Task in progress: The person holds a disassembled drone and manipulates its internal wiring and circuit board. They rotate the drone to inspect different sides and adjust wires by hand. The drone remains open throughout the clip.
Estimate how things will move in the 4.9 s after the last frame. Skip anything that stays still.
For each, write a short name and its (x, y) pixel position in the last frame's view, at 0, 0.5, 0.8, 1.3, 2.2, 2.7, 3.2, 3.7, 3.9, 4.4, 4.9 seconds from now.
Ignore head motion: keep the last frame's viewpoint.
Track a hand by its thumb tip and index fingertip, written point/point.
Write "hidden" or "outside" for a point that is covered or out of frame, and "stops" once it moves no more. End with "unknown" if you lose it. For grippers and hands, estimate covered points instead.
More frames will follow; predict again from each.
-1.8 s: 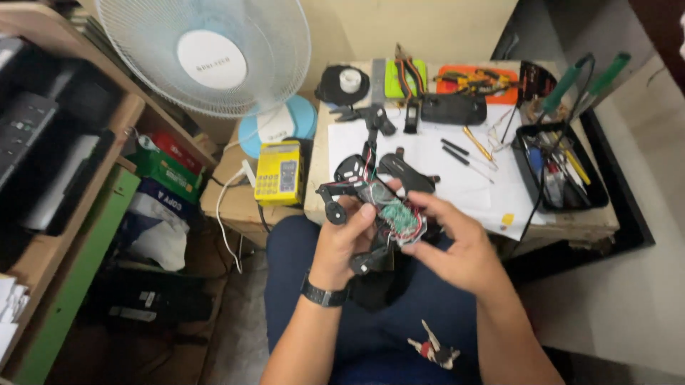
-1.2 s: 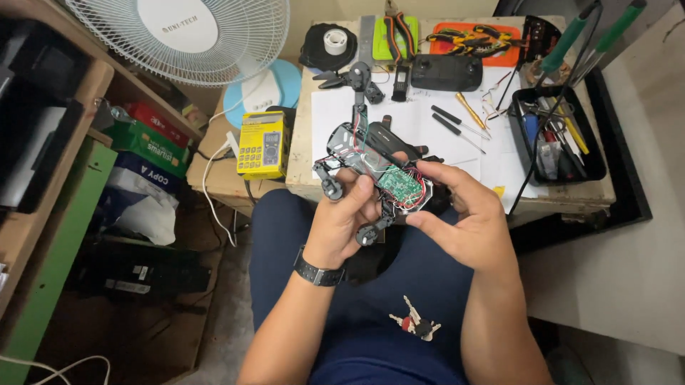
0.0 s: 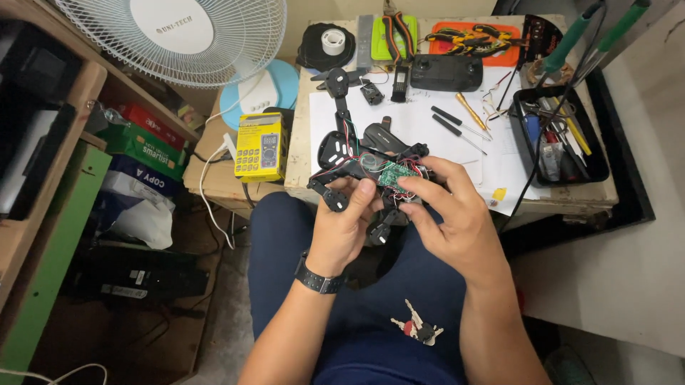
open black drone with green circuit board: (379, 167) (373, 170) (373, 169) (372, 168) (372, 170) (382, 162) (402, 155) (407, 152) (407, 152) (389, 156) (371, 166)
left hand: (370, 182)/(360, 188) (364, 183)/(355, 190) (366, 183)/(355, 188) (374, 178)/(362, 188) (376, 182)/(359, 191) (370, 181)/(351, 160) (370, 186)/(342, 141) (353, 191)/(343, 146) (368, 198)/(345, 144) (358, 185)/(357, 168) (361, 176)/(365, 173)
right hand: (404, 200)/(398, 177) (398, 205)/(409, 167) (397, 203)/(411, 166) (397, 199)/(410, 165) (395, 202)/(407, 167) (407, 199)/(428, 163) (434, 185)/(449, 149) (444, 180)/(455, 145) (446, 181)/(458, 145) (420, 189)/(439, 149) (398, 203)/(416, 170)

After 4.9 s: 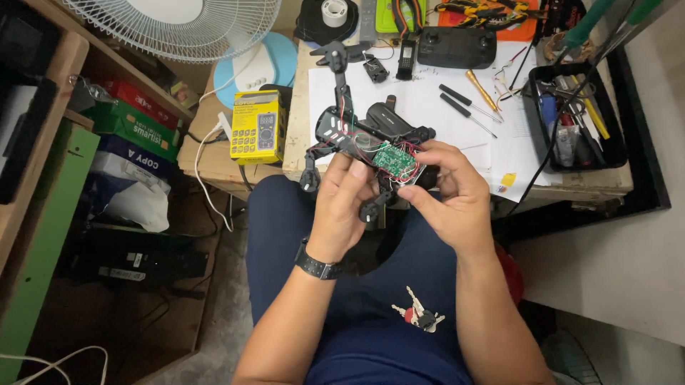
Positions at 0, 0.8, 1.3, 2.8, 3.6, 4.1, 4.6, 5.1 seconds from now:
open black drone with green circuit board: (374, 149) (372, 151) (372, 151) (379, 167) (384, 175) (381, 175) stops
left hand: (363, 160)/(367, 156) (382, 172)/(375, 154) (389, 179)/(374, 154) (379, 193)/(382, 167) (371, 192)/(383, 177) (377, 185)/(388, 178) (376, 185)/(387, 175) (372, 185)/(383, 176)
right hand: (401, 188)/(422, 154) (401, 191)/(419, 158) (400, 190)/(412, 157) (436, 171)/(443, 157) (446, 160)/(448, 146) (445, 161)/(449, 145) (455, 168)/(465, 145) (458, 181)/(464, 148)

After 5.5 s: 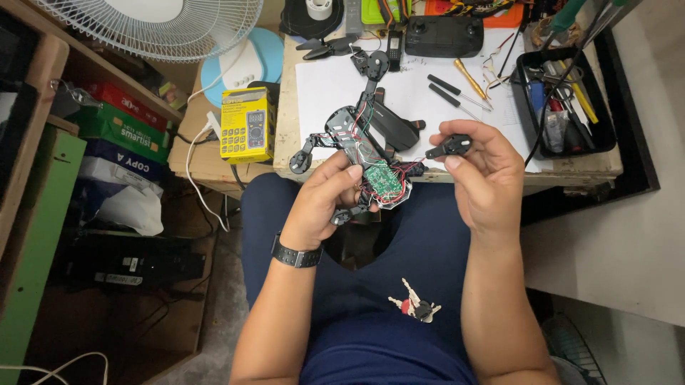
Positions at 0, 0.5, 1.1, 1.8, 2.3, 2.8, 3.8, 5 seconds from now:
left hand: (360, 171)/(371, 158) (364, 170)/(371, 164) (358, 173)/(357, 173) (363, 168)/(371, 161) (359, 169)/(366, 163) (359, 171)/(365, 164) (360, 170)/(366, 163) (358, 163)/(362, 157)
right hand: (446, 159)/(454, 126) (447, 154)/(456, 121) (440, 153)/(444, 123) (430, 156)/(430, 136) (429, 159)/(425, 147) (430, 158)/(426, 146) (416, 171)/(413, 162) (421, 176)/(409, 166)

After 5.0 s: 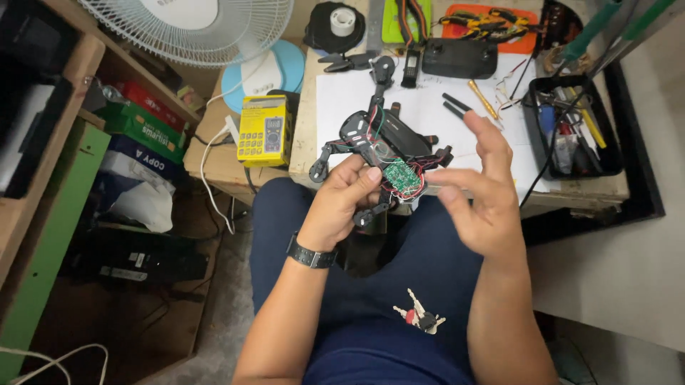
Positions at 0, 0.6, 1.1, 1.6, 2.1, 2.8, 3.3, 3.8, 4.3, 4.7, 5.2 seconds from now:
open black drone with green circuit board: (381, 158) (376, 155) (371, 153) (370, 149) (365, 145) (364, 143) (376, 149) (378, 155) (382, 157) stops
left hand: (374, 172)/(378, 167) (371, 171)/(376, 168) (366, 168)/(374, 161) (365, 164)/(376, 156) (364, 160)/(373, 148) (364, 156)/(366, 160) (374, 165)/(366, 178) (375, 170)/(365, 184) (380, 173)/(369, 189) (382, 174)/(364, 190) (380, 174)/(387, 170)
right hand: (439, 187)/(427, 177) (404, 208)/(391, 195) (391, 214)/(387, 186) (387, 209)/(386, 177) (389, 193)/(378, 170) (387, 189)/(375, 167) (411, 145)/(404, 143) (391, 151)/(398, 156) (404, 149)/(415, 169) (407, 153)/(411, 172) (396, 158)/(402, 159)

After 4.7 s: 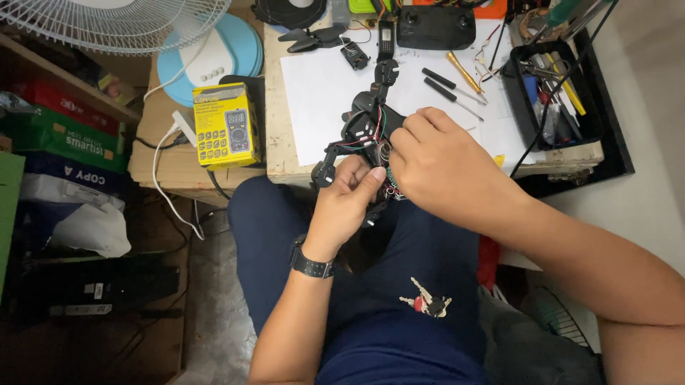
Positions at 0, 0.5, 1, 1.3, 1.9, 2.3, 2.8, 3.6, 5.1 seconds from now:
open black drone with green circuit board: (377, 156) (375, 155) (374, 153) (374, 152) (375, 151) (374, 153) (374, 152) (375, 153) (346, 143)
left hand: (380, 171)/(361, 190) (373, 169)/(379, 163) (370, 173)/(373, 174) (369, 169)/(370, 174) (370, 168)/(372, 170) (371, 170)/(372, 175) (368, 169)/(372, 170) (372, 171)/(375, 170) (344, 158)/(350, 149)
right hand: (410, 148)/(416, 169) (397, 155)/(402, 154) (391, 157)/(401, 156) (389, 150)/(400, 157) (395, 156)/(396, 155) (388, 153)/(399, 152) (395, 159)/(395, 158) (399, 150)/(403, 157) (393, 142)/(371, 121)

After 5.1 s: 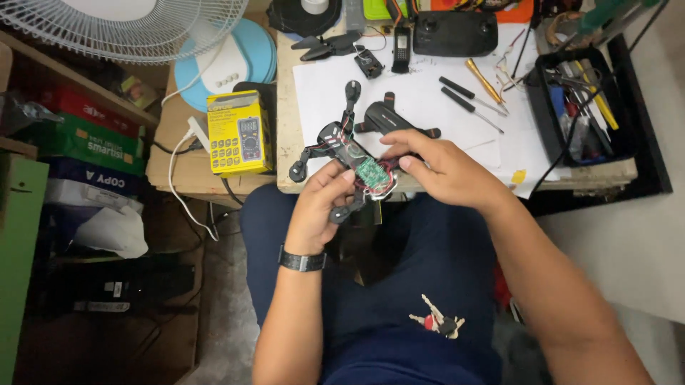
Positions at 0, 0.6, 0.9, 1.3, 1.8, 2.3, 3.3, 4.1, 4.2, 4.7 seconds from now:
open black drone with green circuit board: (356, 158) (328, 163) (337, 159) (365, 145) (353, 140) stops
black drone top shell: (392, 122) (390, 121) (422, 112) (455, 110) (459, 118) stops
left hand: (354, 173)/(361, 164) (321, 176)/(329, 166) (327, 173)/(337, 162) (356, 153)/(363, 147) (335, 136)/(342, 143) (336, 185)/(322, 153) (337, 182)/(328, 157) (335, 181)/(329, 165) (331, 179)/(326, 164) (331, 177)/(326, 163)
right hand: (404, 160)/(383, 138) (389, 140)/(385, 115) (420, 130)/(419, 106) (442, 131)/(429, 114) (393, 163)/(390, 140) (390, 159)/(386, 148) (388, 157)/(384, 146) (392, 172)/(392, 136) (395, 166)/(393, 142) (401, 152)/(401, 135)

